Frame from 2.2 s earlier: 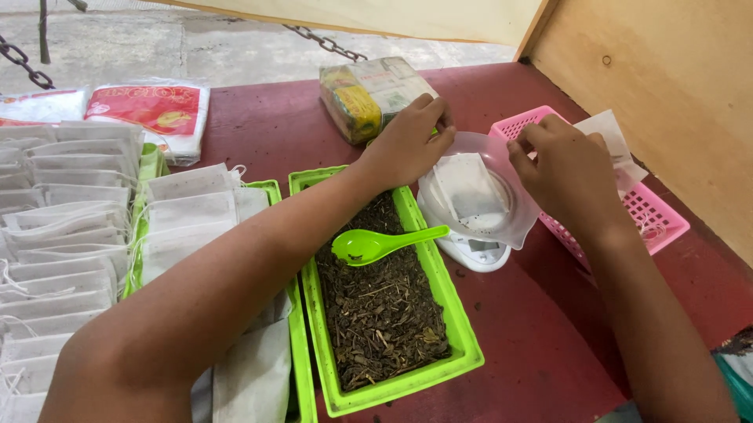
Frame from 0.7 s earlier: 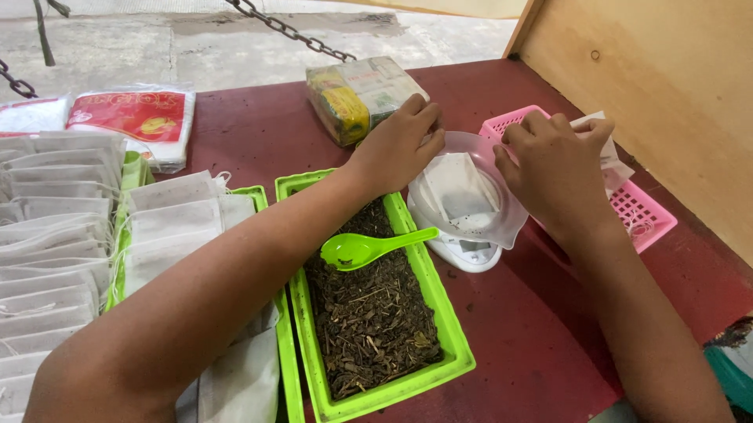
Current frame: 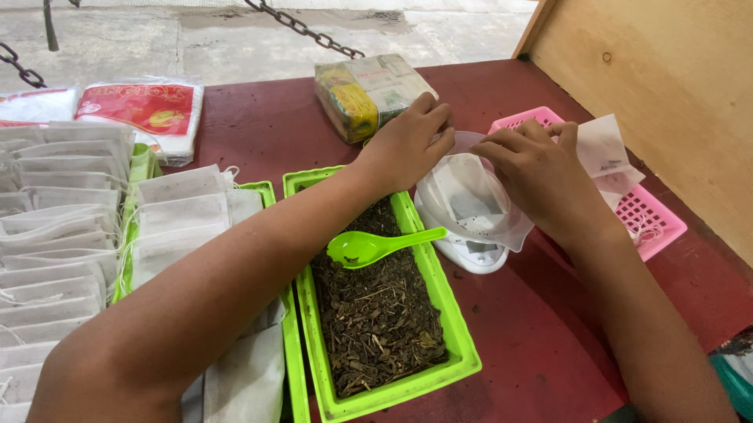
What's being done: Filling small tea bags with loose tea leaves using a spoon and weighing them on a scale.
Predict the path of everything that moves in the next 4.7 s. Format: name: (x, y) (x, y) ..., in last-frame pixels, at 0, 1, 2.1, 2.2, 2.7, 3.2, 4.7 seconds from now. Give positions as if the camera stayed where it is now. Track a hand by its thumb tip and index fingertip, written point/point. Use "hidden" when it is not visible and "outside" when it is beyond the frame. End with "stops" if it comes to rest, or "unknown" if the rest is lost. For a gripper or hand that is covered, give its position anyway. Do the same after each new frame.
white drawstring tea bag: (466, 190) (466, 190) (466, 190) (466, 190) (466, 190) (477, 166) (166, 374)
left hand: (456, 129)/(449, 131) (455, 127)/(449, 137) (452, 128)/(442, 141) (452, 126)/(444, 146) (454, 127)/(442, 154) (485, 157)/(473, 136) (130, 383)/(182, 327)
right hand: (499, 152)/(490, 160) (493, 161)/(491, 173) (474, 184)/(475, 162) (486, 174)/(477, 164) (486, 176)/(475, 164) (509, 145)/(490, 137) (214, 355)/(187, 316)

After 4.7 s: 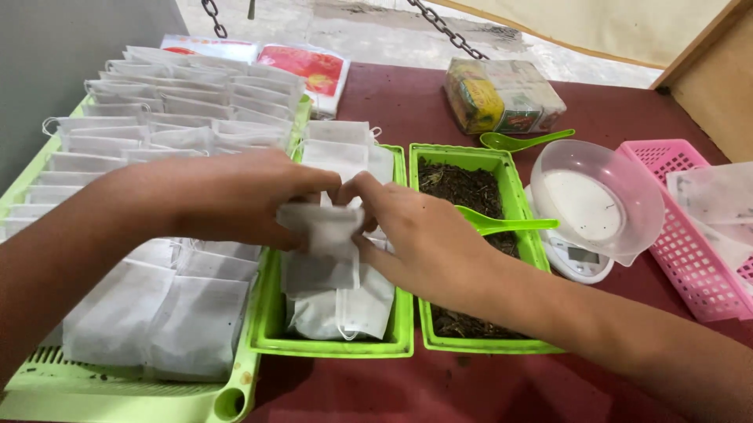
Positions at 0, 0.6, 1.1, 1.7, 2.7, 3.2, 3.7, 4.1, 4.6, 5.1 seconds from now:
white drawstring tea bag: (321, 244) (333, 236) (331, 234) (334, 201) stops
white drawstring tea bag: (715, 195) (715, 195) (715, 195) (706, 185) (602, 115) (509, 159) (492, 183) (467, 200) (468, 222) (476, 217)
left hand: (296, 243)/(331, 219) (346, 263)/(339, 220) (314, 275)/(307, 241) (617, 191)/(633, 157) (607, 127)/(570, 118) (504, 182)/(511, 173) (508, 205)/(454, 188) (507, 194)/(444, 200) (496, 251)/(529, 171) (476, 237)/(525, 161)
right hand: (357, 243)/(347, 206) (354, 262)/(365, 230) (388, 282)/(369, 249) (745, 197)/outside (715, 159)/outside (532, 177)/(578, 124) (535, 192)/(597, 138) (496, 223)/(517, 205) (515, 215)/(535, 204) (513, 210)/(509, 209)

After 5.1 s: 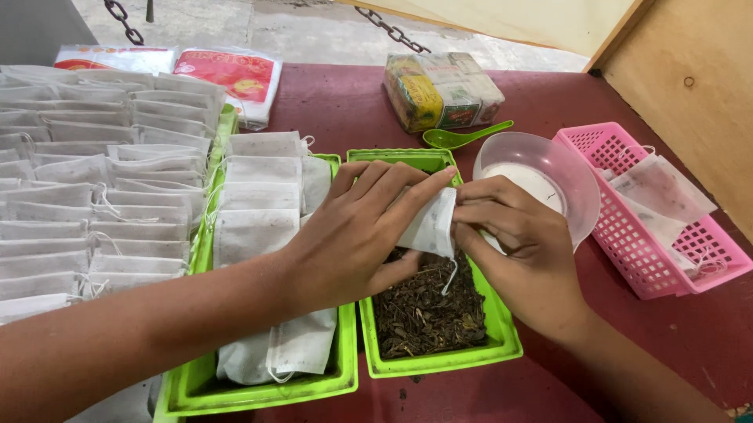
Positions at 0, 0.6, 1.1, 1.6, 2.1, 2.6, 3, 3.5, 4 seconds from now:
white drawstring tea bag: (426, 221) (420, 224) (420, 212) (404, 190) (401, 190) (394, 189) stops
green plastic spoon: hidden hidden (476, 223) (440, 175) (437, 175) (432, 175) (425, 210) (432, 260) (447, 254)
left hand: (417, 253)/(454, 172) (420, 258)/(440, 187) (418, 238)/(441, 181) (396, 208)/(421, 156) (406, 209)/(421, 151) (392, 217)/(418, 144) (394, 217)/(418, 140) (388, 210)/(412, 136) (391, 210)/(414, 141)
right hand: (451, 222)/(446, 222) (444, 224)/(447, 223) (463, 229)/(471, 203) (471, 186)/(470, 171) (458, 220)/(440, 200) (468, 206)/(452, 180) (485, 202)/(449, 203) (486, 247)/(473, 231) (481, 242)/(477, 239)

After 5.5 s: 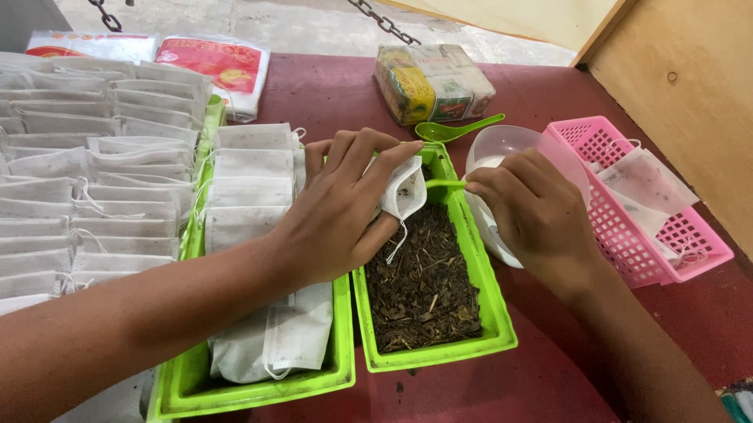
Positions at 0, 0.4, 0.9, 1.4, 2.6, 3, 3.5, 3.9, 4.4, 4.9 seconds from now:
white drawstring tea bag: (402, 190) (401, 189) (401, 189) (399, 191) (398, 201) (396, 202) (400, 211) (397, 211) (400, 211) (391, 197)
green plastic spoon: (440, 184) (442, 215) (458, 212) (460, 205) (479, 195) (480, 199) (467, 208) (451, 210) (439, 202) (442, 191)
left hand: (396, 211)/(421, 148) (392, 214)/(423, 144) (391, 211)/(420, 141) (387, 215)/(423, 140) (405, 244)/(421, 171) (409, 241)/(424, 149) (411, 247)/(427, 176) (415, 245)/(418, 186) (420, 236)/(425, 191) (411, 217)/(423, 168)
right hand: (470, 185)/(475, 183) (470, 189)/(481, 200) (498, 169)/(502, 194) (504, 161)/(507, 187) (534, 147)/(537, 179) (534, 147)/(543, 182) (516, 159)/(519, 191) (482, 195)/(482, 185) (456, 218)/(455, 201) (478, 213)/(503, 230)

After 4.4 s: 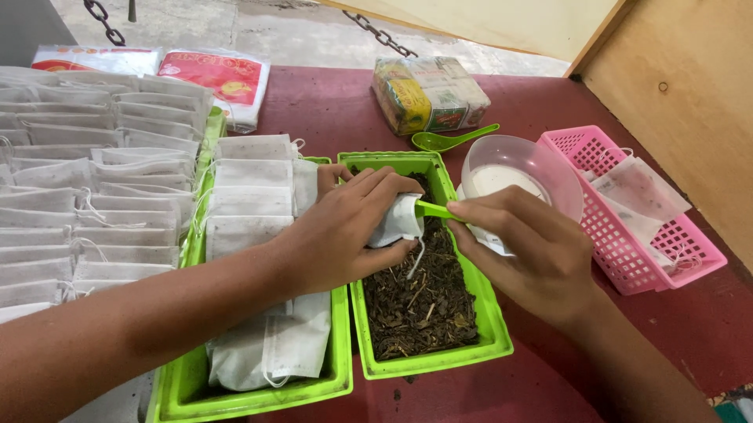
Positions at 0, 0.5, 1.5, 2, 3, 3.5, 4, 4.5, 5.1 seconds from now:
white drawstring tea bag: (395, 220) (386, 207) (439, 209) (435, 191) (438, 172) (442, 185) (437, 194) (435, 197) (435, 189)
green plastic spoon: (432, 210) (436, 199) (442, 223) (445, 234) stops
left hand: (415, 244)/(420, 200) (406, 225)/(417, 177) (432, 194)/(447, 167) (431, 199)/(434, 147) (421, 217)/(413, 190) (419, 215)/(395, 210) (423, 219)/(413, 207) (426, 219)/(432, 186) (428, 226)/(428, 186)
right hand: (450, 226)/(448, 210) (470, 221)/(495, 237) (440, 232)/(444, 177) (461, 205)/(452, 199) (448, 211)/(449, 191) (446, 209)/(445, 181) (442, 219)/(443, 186) (440, 221)/(438, 183) (440, 219)/(443, 195)

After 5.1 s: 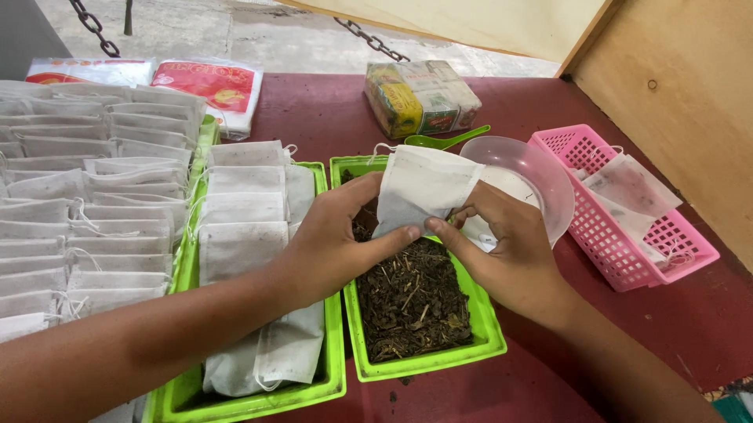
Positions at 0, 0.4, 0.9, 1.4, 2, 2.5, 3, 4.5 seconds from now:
white drawstring tea bag: (426, 193) (430, 191) (432, 191) (426, 194) (418, 206) (419, 209) (420, 200) (541, 163)
left hand: (419, 230)/(418, 190) (420, 238)/(414, 202) (416, 228)/(414, 204) (423, 236)/(426, 189) (413, 233)/(413, 212) (417, 236)/(423, 208) (421, 228)/(416, 194) (540, 153)/(507, 140)
right hand: (432, 222)/(434, 199) (438, 217)/(456, 222) (435, 220)/(462, 226) (438, 221)/(442, 208) (426, 232)/(436, 222) (426, 234)/(433, 219) (441, 212)/(447, 213) (551, 179)/(570, 145)

